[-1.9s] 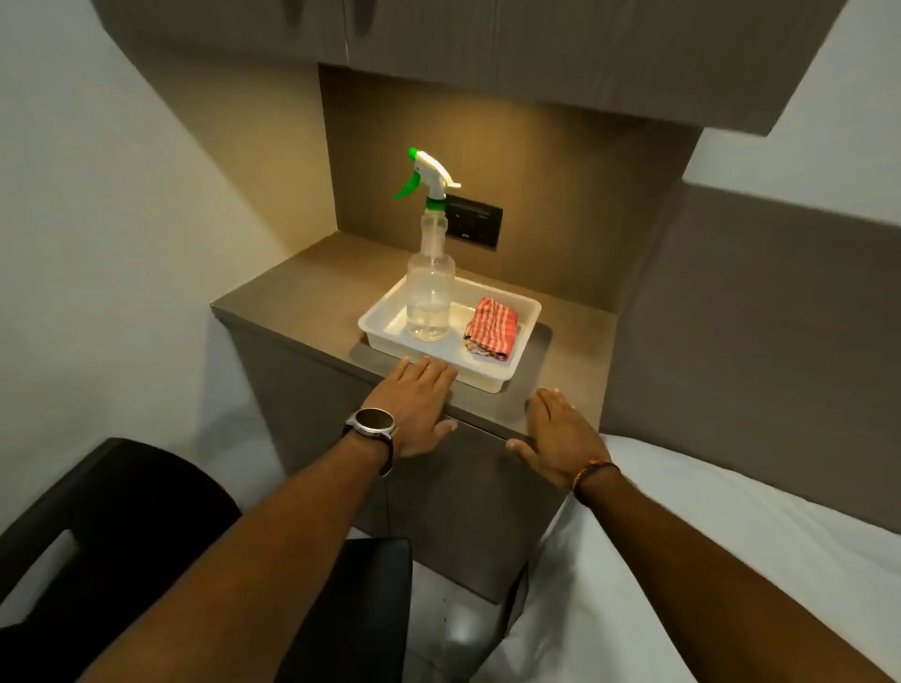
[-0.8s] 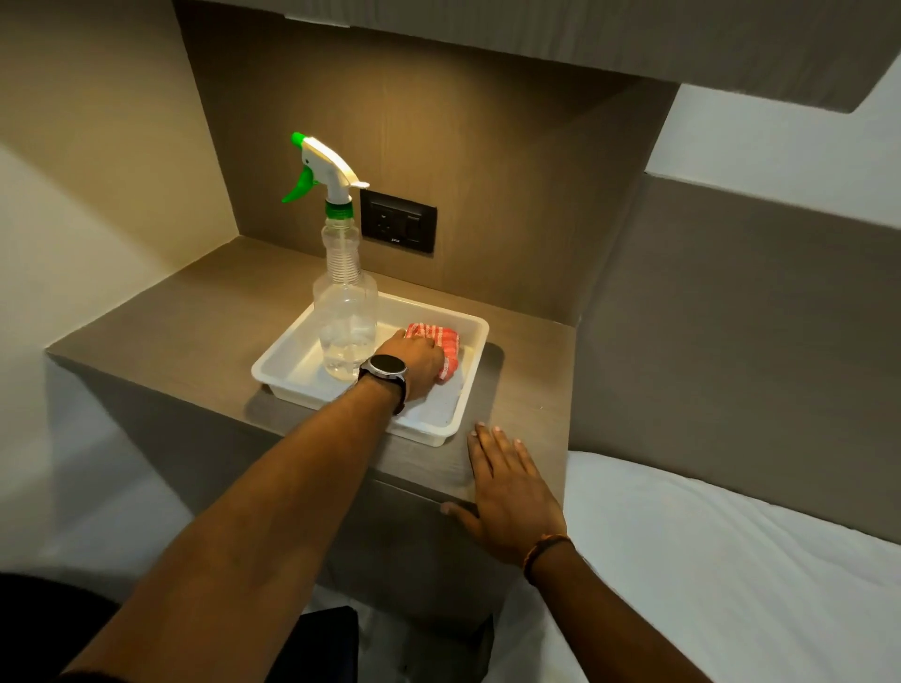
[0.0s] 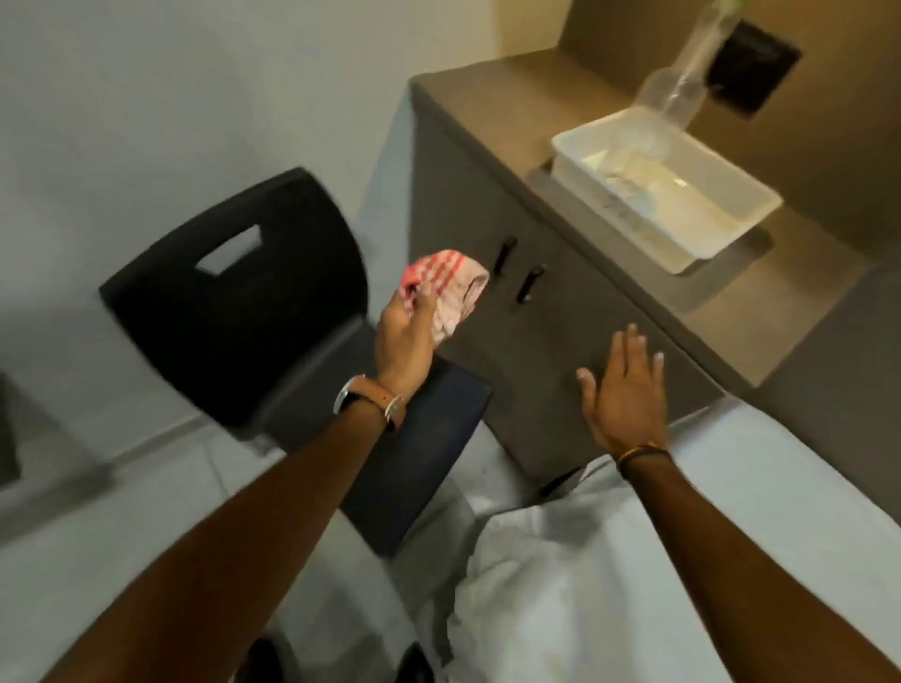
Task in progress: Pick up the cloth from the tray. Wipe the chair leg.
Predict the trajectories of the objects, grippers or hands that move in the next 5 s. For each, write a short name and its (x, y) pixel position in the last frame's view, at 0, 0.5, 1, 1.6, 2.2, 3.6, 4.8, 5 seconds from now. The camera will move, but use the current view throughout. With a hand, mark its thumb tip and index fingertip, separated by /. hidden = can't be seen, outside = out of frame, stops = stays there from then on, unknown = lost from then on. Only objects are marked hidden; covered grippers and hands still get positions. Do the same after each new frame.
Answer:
red and white checked cloth: (446, 289) (260, 549) (362, 557) (381, 549) (384, 559) stops
left hand: (431, 284)/(440, 281) (259, 555)/(264, 535) (376, 570)/(357, 544) (390, 556)/(379, 530) (392, 551)/(380, 528) (385, 560)/(381, 538) (391, 551)/(382, 525) (397, 547)/(380, 525)
right hand: (584, 372)/(621, 339) (362, 512)/(356, 475) (346, 516)/(344, 478) stops

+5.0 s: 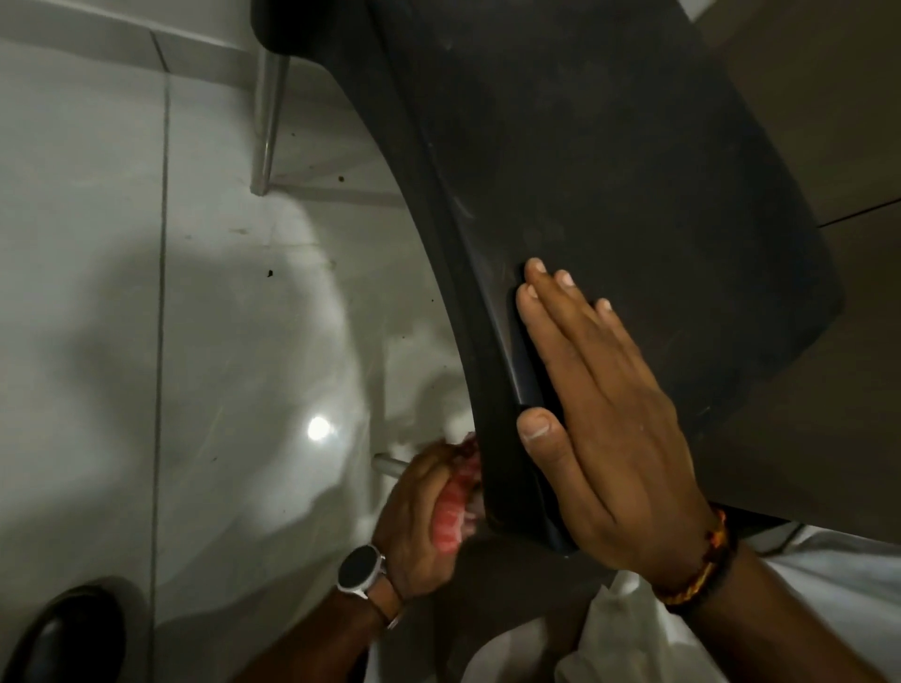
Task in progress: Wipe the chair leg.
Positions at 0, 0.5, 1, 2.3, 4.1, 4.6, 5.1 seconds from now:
red and white checked cloth: (456, 503) (431, 465) (411, 458) (404, 453) hidden (260, 148) (266, 89)
left hand: (481, 495)/(478, 437) (432, 483)/(441, 438) (424, 474)/(430, 436) (405, 489)/(412, 434) unknown
right hand: (529, 389)/(530, 287) (526, 389)/(534, 286) (527, 393)/(531, 290) (524, 387)/(520, 288) (372, 79)/outside (361, 41)/(341, 1) (360, 50)/(341, 2)

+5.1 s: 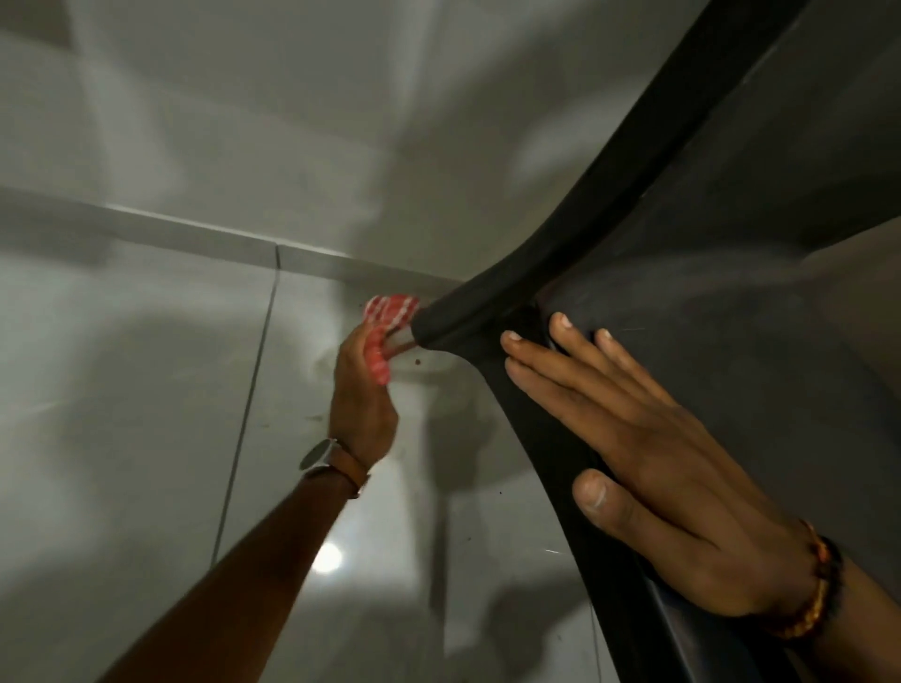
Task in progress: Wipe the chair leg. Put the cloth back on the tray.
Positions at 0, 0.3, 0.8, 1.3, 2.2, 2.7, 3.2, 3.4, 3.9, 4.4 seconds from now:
red and white checked cloth: (383, 327) (350, 349) (406, 306) (355, 342) hidden hidden hidden hidden hidden hidden
left hand: (383, 359)/(385, 307) (341, 383)/(352, 351) (411, 335)/(404, 298) (371, 344)/(367, 337) unknown

